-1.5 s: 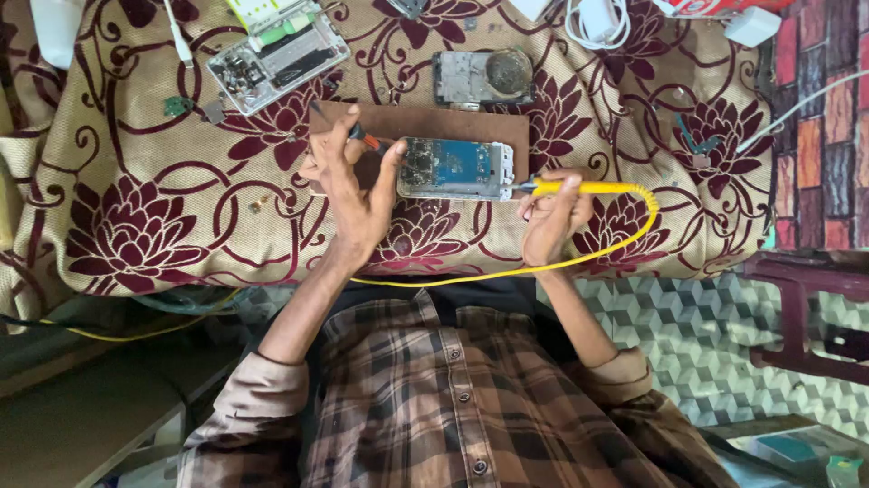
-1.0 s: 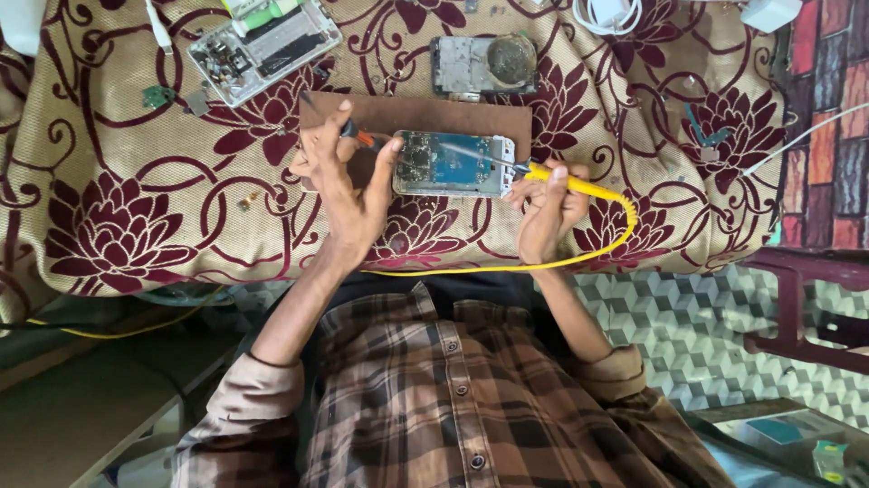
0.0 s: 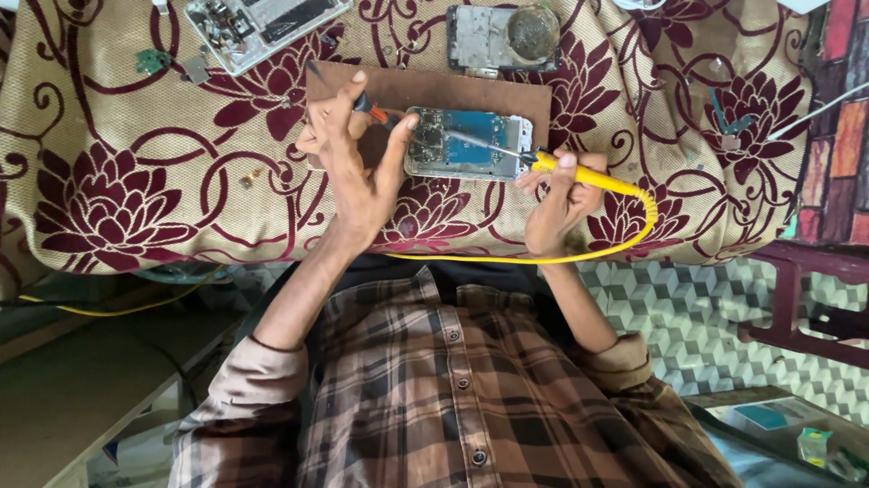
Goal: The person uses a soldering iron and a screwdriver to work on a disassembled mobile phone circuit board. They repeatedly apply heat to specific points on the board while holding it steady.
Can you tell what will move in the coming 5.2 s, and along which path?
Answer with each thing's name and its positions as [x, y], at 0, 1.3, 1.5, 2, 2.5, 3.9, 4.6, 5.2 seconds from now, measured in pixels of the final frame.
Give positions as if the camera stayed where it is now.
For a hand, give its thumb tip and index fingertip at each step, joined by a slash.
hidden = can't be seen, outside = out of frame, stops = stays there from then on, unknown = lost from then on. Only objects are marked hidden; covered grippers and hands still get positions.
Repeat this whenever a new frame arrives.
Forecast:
black and orange screwdriver: [361, 103] [372, 92] stops
left hand: [407, 126]/[355, 89] [417, 115]/[370, 65] [418, 110]/[370, 59] [419, 112]/[372, 67] [421, 111]/[372, 63] [418, 111]/[370, 61] [421, 107]/[366, 62] [429, 116]/[366, 61]
right hand: [568, 159]/[555, 161] [569, 146]/[558, 152] [566, 153]/[556, 158] [577, 146]/[561, 155] [579, 148]/[562, 150] [568, 144]/[548, 142] [582, 145]/[563, 143] [575, 144]/[563, 155]

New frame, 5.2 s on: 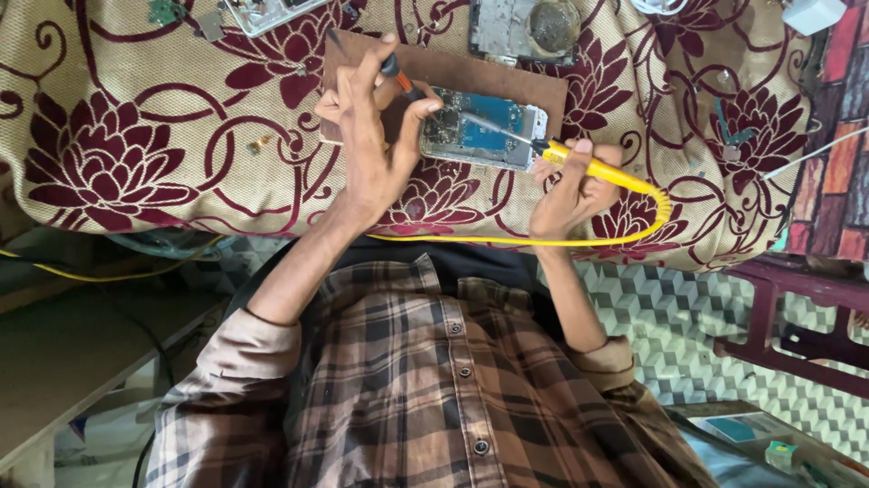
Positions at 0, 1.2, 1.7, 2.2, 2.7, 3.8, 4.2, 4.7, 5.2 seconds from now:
yellow soldering iron: [555, 152] [552, 86] [553, 67] [555, 51] [607, 125] [538, 186] [546, 169] [555, 109] [562, 106]
right hand: [583, 143]/[569, 154] [566, 56]/[569, 83] [579, 25]/[581, 63] [572, 14]/[557, 41] [635, 105]/[628, 112] [552, 194]/[551, 186] [570, 168]/[558, 168] [577, 85]/[572, 102] [583, 82]/[564, 96]

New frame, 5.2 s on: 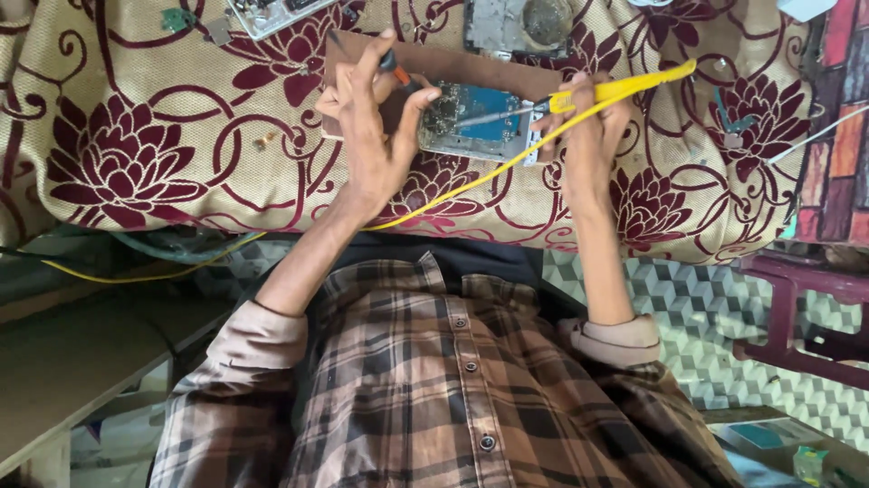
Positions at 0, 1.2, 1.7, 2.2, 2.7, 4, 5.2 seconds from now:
yellow soldering iron: [561, 103] [604, 164] [600, 177] [595, 186] [588, 189] [598, 193] [597, 188]
left hand: [433, 92]/[385, 34] [424, 90]/[368, 35] [431, 97]/[376, 41] [428, 104]/[374, 49] stops
right hand: [580, 77]/[563, 93] [628, 182]/[622, 162] [624, 188]/[617, 171] [619, 199]/[610, 180] [611, 199]/[605, 182] [624, 197]/[614, 185] [625, 196]/[614, 184]

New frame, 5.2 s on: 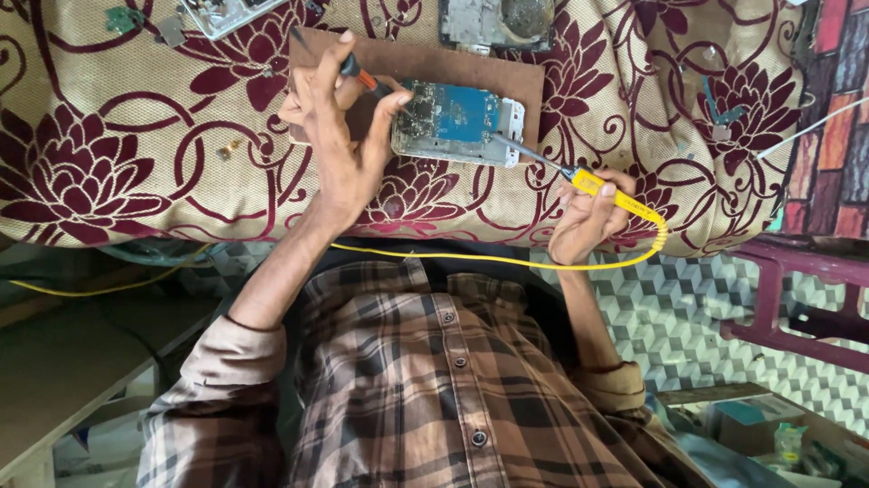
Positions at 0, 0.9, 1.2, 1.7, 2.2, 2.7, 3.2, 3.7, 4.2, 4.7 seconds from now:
yellow soldering iron: [584, 180] [587, 178] [589, 179] [591, 180] [589, 179] [584, 183] [583, 187] [580, 180] [573, 193] [540, 221]
right hand: [613, 188]/[601, 176] [617, 187]/[605, 173] [619, 186]/[607, 174] [619, 188]/[609, 175] [617, 190]/[609, 173] [612, 192]/[604, 175] [615, 196]/[606, 179] [608, 189]/[602, 174] [597, 205]/[597, 187] [549, 234]/[559, 224]

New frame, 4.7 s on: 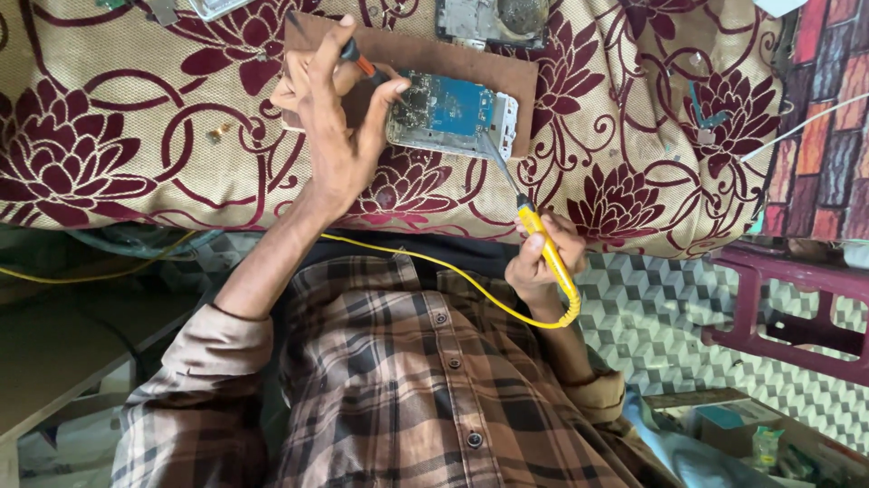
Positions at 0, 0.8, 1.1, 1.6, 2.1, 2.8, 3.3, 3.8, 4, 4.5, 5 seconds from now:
yellow soldering iron: [530, 220] [546, 207] [564, 195] [589, 179] [632, 111] [609, 71] [578, 74] [561, 64] [559, 73] [541, 86] [539, 73]
left hand: [406, 85]/[345, 24] [405, 87]/[341, 25] [406, 85]/[343, 22] [403, 87]/[345, 24] [398, 87]/[353, 27] [393, 84]/[342, 27] [389, 84]/[337, 24] [395, 82]/[340, 20] [395, 79]/[340, 21] [396, 90]/[340, 30] [393, 90]/[339, 31]
right hand: [539, 232]/[548, 223] [562, 219]/[564, 208] [590, 208]/[586, 192] [625, 195]/[588, 200] [669, 132]/[653, 106] [656, 61]/[641, 64] [576, 90]/[587, 84] [559, 62]/[568, 79] [569, 62]/[573, 79] [543, 82]/[550, 88] [537, 80]/[543, 78]

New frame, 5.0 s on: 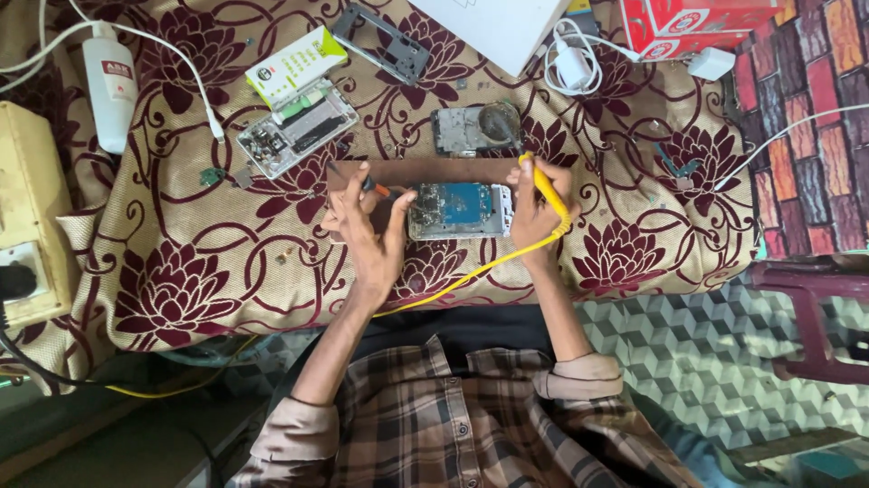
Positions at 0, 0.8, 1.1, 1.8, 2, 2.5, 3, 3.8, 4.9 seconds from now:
yellow soldering iron: [527, 161] [539, 161] [543, 146] [588, 169] [586, 185] [590, 218] [582, 223] [576, 211] [573, 237]
left hand: [411, 196]/[363, 161] [415, 194]/[367, 161] [414, 191]/[371, 155] [413, 185]/[370, 150] [410, 183]/[366, 148] [402, 199]/[358, 170] [396, 207]/[354, 174] [397, 200]/[352, 170] [397, 198]/[345, 167]
right hand: [527, 167]/[531, 164] [546, 155]/[548, 172] [538, 138]/[540, 151] [592, 188]/[596, 167] [622, 183]/[596, 170] [622, 204]/[594, 206] [614, 219]/[591, 215] [613, 214]/[577, 203] [608, 234]/[581, 230]

